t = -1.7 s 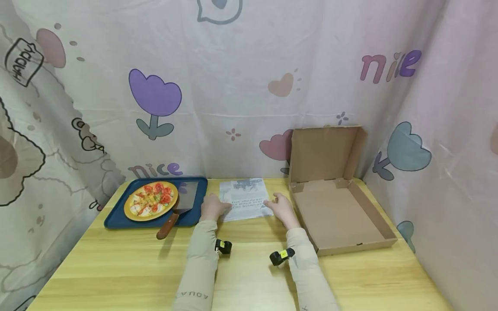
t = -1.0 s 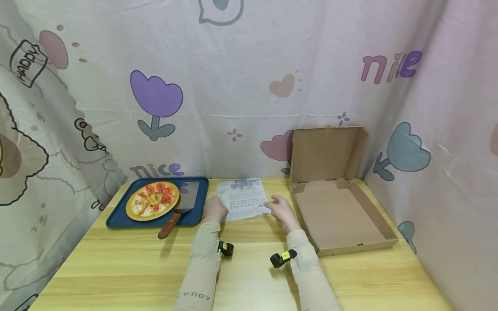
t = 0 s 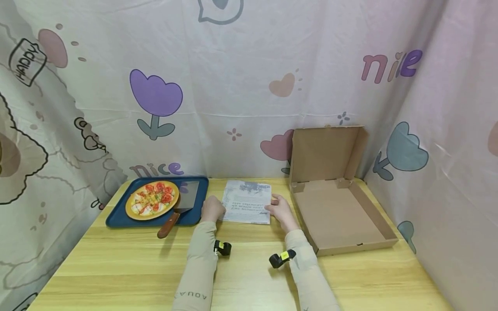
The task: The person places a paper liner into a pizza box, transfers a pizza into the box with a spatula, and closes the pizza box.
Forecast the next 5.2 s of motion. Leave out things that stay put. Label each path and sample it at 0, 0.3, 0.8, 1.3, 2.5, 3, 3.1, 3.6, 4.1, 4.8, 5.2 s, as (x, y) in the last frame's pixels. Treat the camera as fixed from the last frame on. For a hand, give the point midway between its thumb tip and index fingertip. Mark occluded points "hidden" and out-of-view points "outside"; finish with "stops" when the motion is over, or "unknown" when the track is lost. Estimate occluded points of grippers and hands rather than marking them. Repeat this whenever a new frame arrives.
printed white paper liner: (247, 202) (247, 202) (247, 199) (247, 193) (256, 178) (264, 177) (267, 176) (282, 180) (295, 187) stops
left hand: (214, 211) (213, 211) (217, 209) (219, 206) (228, 193) (235, 191) (237, 190) (250, 194) (263, 200) stops
right hand: (264, 202) (267, 203) (266, 204) (265, 202) (283, 189) (311, 187) (321, 188) (359, 194) (382, 206) (377, 217) (370, 220)

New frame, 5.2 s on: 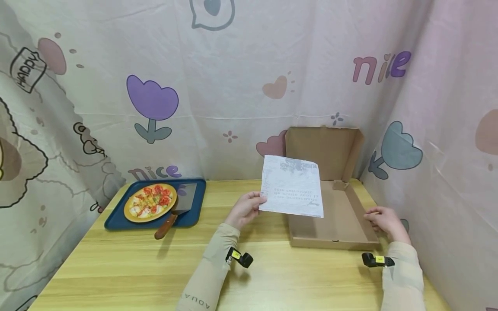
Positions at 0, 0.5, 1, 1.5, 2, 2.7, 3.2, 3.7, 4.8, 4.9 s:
printed white paper liner: (292, 186) (300, 189) (312, 189) (318, 190) (322, 195) (324, 201) (325, 205) (324, 204) (324, 208) (324, 208)
left hand: (262, 199) (271, 200) (285, 200) (292, 199) (297, 201) (302, 206) stops

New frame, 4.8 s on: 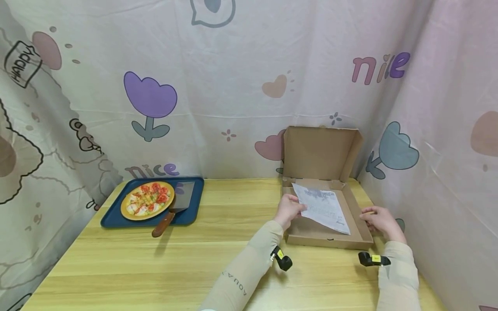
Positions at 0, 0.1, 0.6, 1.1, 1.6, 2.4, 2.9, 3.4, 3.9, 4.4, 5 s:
left hand: (300, 206) (300, 206) (300, 206) (297, 205) (294, 206) (288, 207) (285, 208) (272, 206) (256, 200) (235, 202) (199, 193)
right hand: (361, 217) (361, 217) (361, 217) (361, 217) (361, 217) (360, 217) (361, 217) (361, 214) (362, 204) (353, 199) (340, 197)

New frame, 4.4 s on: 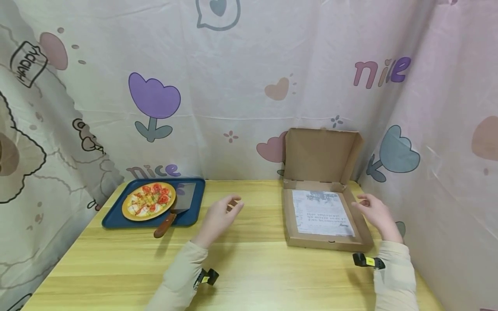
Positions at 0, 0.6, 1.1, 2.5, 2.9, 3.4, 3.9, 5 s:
left hand: (238, 203) (202, 194) (167, 195) (99, 206) (96, 215) (96, 224) stops
right hand: (355, 201) (341, 199) (320, 194) (230, 197) (206, 208) (178, 224) (152, 236) (151, 242)

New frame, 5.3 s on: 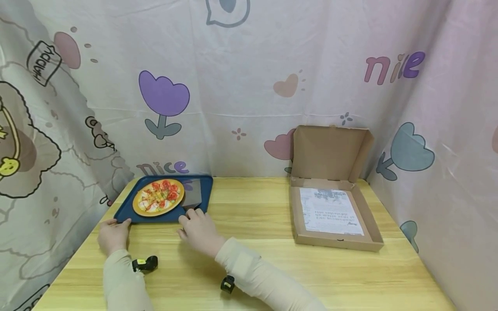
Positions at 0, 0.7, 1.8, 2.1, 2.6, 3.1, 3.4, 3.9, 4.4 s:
metal spatula with wooden handle: (191, 206) (200, 203) (202, 202) (202, 202) (201, 203) (204, 205) (205, 207) (203, 210) (199, 211)
right hand: (174, 230) (195, 215) (203, 211) (203, 211) (203, 211) (209, 211) (212, 210) (208, 212) (205, 215)

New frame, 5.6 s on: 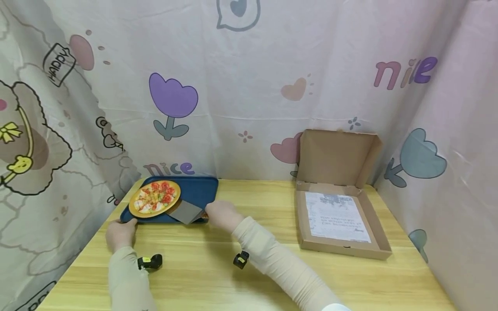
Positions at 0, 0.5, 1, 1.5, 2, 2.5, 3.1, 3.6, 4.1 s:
metal spatula with wooden handle: (200, 213) (197, 212) (197, 211) (195, 211) (194, 210) (190, 210) (187, 209) (181, 207) (178, 207)
right hand: (205, 221) (200, 222) (198, 220) (198, 220) (194, 220) (191, 218) (186, 216) (179, 215) (176, 214)

